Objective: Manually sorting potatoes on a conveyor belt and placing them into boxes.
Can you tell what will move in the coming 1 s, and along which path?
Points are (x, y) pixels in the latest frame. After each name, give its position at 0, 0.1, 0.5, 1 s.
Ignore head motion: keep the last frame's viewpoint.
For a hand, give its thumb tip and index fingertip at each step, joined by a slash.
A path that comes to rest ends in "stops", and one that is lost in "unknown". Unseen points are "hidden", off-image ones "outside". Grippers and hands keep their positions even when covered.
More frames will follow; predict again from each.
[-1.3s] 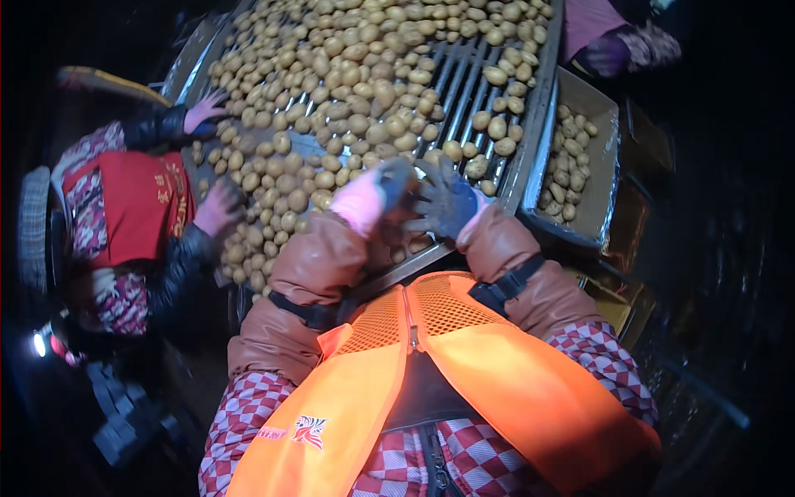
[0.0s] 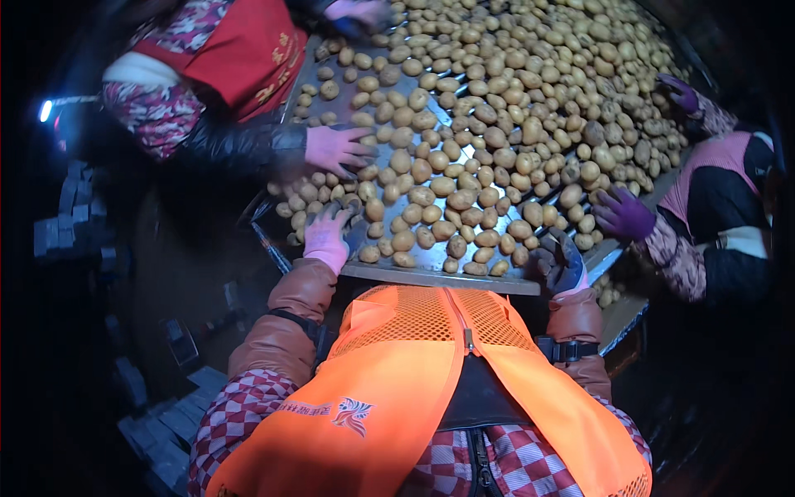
bunch of yellow-brown potatoes: (503, 242) (496, 237) (457, 220) (399, 221)
left hand: (356, 226)/(352, 209) (341, 223)/(333, 208) (356, 233)/(361, 215) (318, 154)/(308, 148)
right hand: (567, 239)/(551, 229) (547, 227)/(531, 220) (487, 196)/(486, 178) (421, 235)/(404, 209)

